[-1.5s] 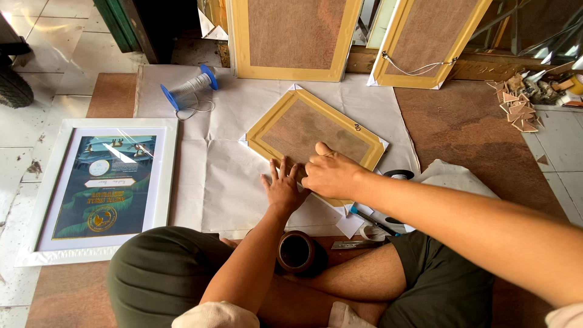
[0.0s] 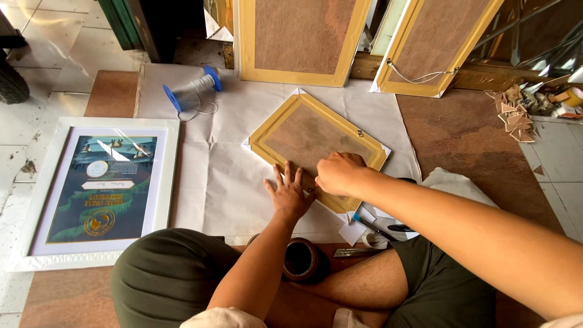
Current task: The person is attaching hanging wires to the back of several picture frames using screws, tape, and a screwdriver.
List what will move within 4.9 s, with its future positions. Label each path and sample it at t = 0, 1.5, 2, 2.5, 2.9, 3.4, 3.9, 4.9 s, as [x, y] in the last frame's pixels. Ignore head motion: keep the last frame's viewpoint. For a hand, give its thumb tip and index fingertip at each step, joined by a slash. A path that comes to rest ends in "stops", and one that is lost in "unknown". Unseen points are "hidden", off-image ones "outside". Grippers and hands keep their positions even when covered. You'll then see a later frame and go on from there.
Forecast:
small picture frame with tan taped back: [317, 150] [312, 150] [312, 150] [312, 149] [312, 149] [312, 150] [314, 150] [299, 163]
red-handled screwdriver: hidden hidden hidden hidden hidden [429, 179] [382, 137] [390, 203]
black spool of white cord: [405, 184] [405, 184] [405, 184] [405, 184] [405, 184] [405, 184] [415, 196] [430, 215]
left hand: [318, 197]/[301, 170] [316, 197]/[299, 173] [317, 198]/[299, 174] [317, 196]/[300, 173] [320, 198]/[300, 173] [297, 186]/[262, 156] [324, 217]/[305, 178] [328, 210]/[327, 193]
right hand: [319, 178]/[326, 181] [328, 183]/[321, 189] [314, 181]/[306, 178] [310, 167]/[321, 177] [313, 182]/[315, 182] [403, 193]/[401, 189] [363, 149]/[367, 154] [397, 209]/[410, 212]

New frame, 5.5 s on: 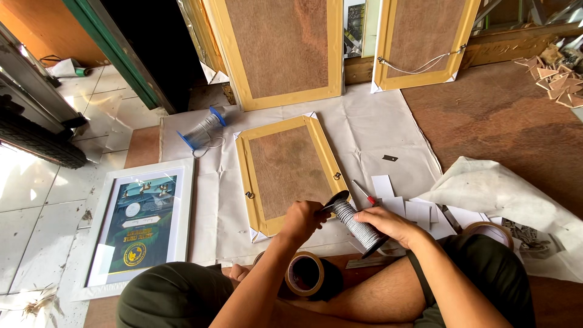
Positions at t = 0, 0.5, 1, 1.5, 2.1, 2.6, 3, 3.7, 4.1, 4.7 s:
black spool of white cord: [356, 224] [319, 237] stops
length of white hanging cord: hidden hidden [281, 177] [296, 175] [304, 199] [251, 196] [264, 192] [260, 193] stops
small dark cutter blade: [390, 158] [390, 158] [390, 158] [390, 158] [390, 158] [390, 158] [390, 158] hidden hidden [320, 209]
left hand: [326, 213]/[325, 218] [359, 200]/[349, 232] [168, 154]/[186, 172] [250, 181]/[232, 173] [306, 172]/[319, 168] [148, 176]/[154, 171] [308, 196]/[304, 186] [316, 214]/[316, 215] [313, 209]/[313, 208] [311, 208]/[310, 210]
right hand: [353, 218]/[347, 224] [343, 245]/[343, 233] [387, 195]/[384, 204] [342, 182]/[346, 170] [317, 225]/[299, 204] [330, 211]/[331, 223] [323, 210]/[326, 224] [392, 171]/[385, 167] [360, 178]/[360, 182] [325, 214]/[327, 211]

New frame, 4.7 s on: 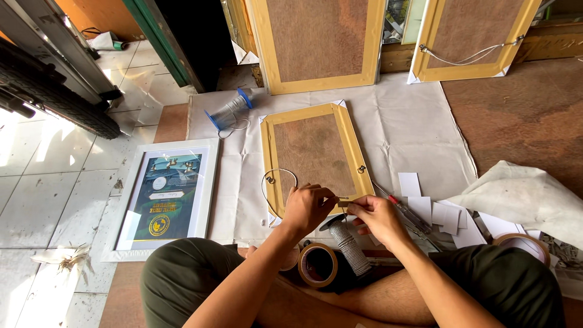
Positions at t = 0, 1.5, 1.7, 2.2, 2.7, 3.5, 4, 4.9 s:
small picture frame with tan taped back: [314, 160] [314, 160] [314, 160] [314, 160] [314, 160] [314, 160] [316, 162] [352, 156]
black spool of white cord: [347, 246] [347, 246] [347, 246] [382, 248] [346, 242] [356, 253] stops
length of white hanging cord: [282, 180] [286, 188] [281, 183] [296, 191] [294, 190] [296, 189] [342, 181] [421, 167]
small dark cutter blade: [344, 202] hidden [443, 173] [443, 173] [443, 173] [443, 173] [443, 173] hidden
left hand: [335, 200]/[334, 201] [327, 228]/[327, 228] [306, 214]/[305, 216] [281, 151]/[291, 157] [283, 152]/[291, 158] [335, 175]/[336, 182] [285, 181]/[268, 185] [317, 191]/[314, 192]
right hand: [348, 207]/[350, 205] [443, 168]/[424, 175] [347, 190]/[343, 191] [416, 251]/[390, 240] [348, 247]/[341, 238] [334, 173]/[330, 171] unknown

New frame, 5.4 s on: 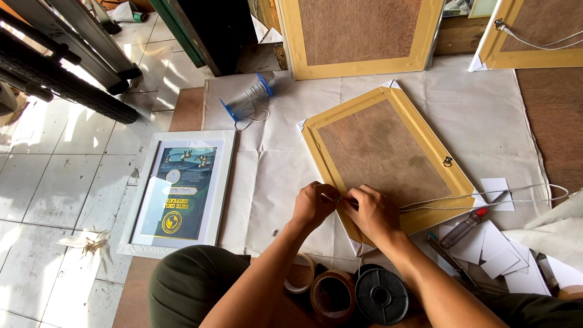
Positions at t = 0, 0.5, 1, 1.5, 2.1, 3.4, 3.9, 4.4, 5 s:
small picture frame with tan taped back: [387, 164] [387, 164] [387, 164] [387, 164] [387, 164] [387, 164] [353, 168] [348, 169] [348, 169]
length of white hanging cord: [469, 197] [467, 202] [465, 201] [373, 202] [391, 217] [440, 234] [395, 199] [360, 240] [373, 242]
left hand: [332, 203]/[339, 195] [331, 204]/[339, 193] [331, 203]/[337, 196] [306, 185]/[309, 180] [326, 196]/[332, 198] [345, 199]/[366, 200] [326, 183]/[316, 200] [391, 184]/[396, 181] [409, 175]/[407, 176]
right hand: [343, 204]/[347, 203] [348, 206]/[342, 202] [344, 205]/[344, 194] [400, 208]/[399, 202] [456, 218]/[440, 208] [532, 222]/outside [479, 173]/[479, 167] [411, 182]/[424, 176] [407, 184]/[421, 177]

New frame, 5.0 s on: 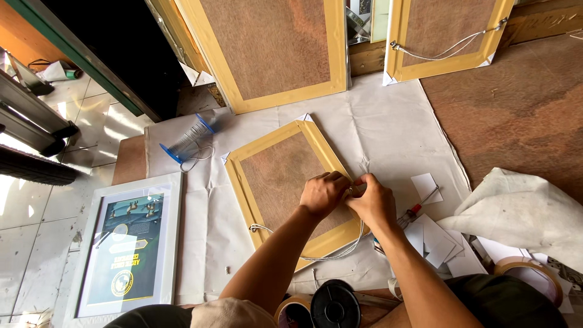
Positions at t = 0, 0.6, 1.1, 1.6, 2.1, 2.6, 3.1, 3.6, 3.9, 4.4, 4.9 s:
length of white hanging cord: [326, 257] [323, 253] [363, 168] [343, 204] [343, 204] [341, 202] [275, 221] [275, 219] [272, 221] [279, 220] [277, 224]
left hand: [345, 186]/[344, 187] [343, 183]/[343, 188] [347, 162]/[355, 156] [341, 193]/[341, 175] [348, 193]/[339, 176] [343, 184]/[346, 175] [347, 182]/[349, 176] [343, 174]/[346, 171] [343, 185]/[341, 173] [354, 176]/[344, 168] [356, 173]/[345, 163]
right hand: [346, 195]/[358, 186] [348, 187]/[360, 183] [377, 148]/[372, 144] [350, 202]/[358, 188] [346, 201]/[359, 189] [347, 195]/[358, 184] [350, 193]/[358, 183] [342, 185]/[355, 181] [350, 180]/[353, 178] [359, 175]/[360, 175] [368, 183]/[359, 165]

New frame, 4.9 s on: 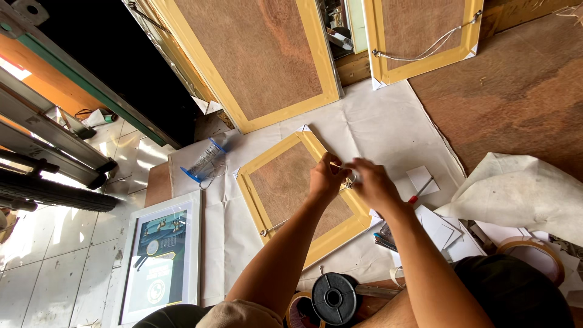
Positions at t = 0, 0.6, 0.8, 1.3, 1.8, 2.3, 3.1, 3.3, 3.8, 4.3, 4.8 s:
length of white hanging cord: [280, 226] [273, 229] [274, 229] [283, 223] [273, 227] [324, 222] [323, 231] [328, 237] [284, 236] [290, 232] [288, 230]
left hand: [349, 172]/[338, 165] [350, 171]/[337, 168] [344, 172]/[343, 157] [349, 182]/[346, 164] [337, 172]/[335, 160] [335, 249]/[323, 226] [330, 261]/[324, 237] [332, 258]/[325, 247] [328, 213]/[335, 222] [334, 207]/[339, 208] [336, 215]/[336, 212]
right hand: [358, 180]/[349, 165] [353, 180]/[356, 190] [353, 174]/[356, 183] [351, 172]/[353, 178] [342, 183]/[341, 178] [343, 174]/[338, 171] [354, 197]/[348, 195] [346, 214]/[338, 210] [339, 224]/[337, 218] [340, 217]/[339, 216] [342, 211]/[354, 205]

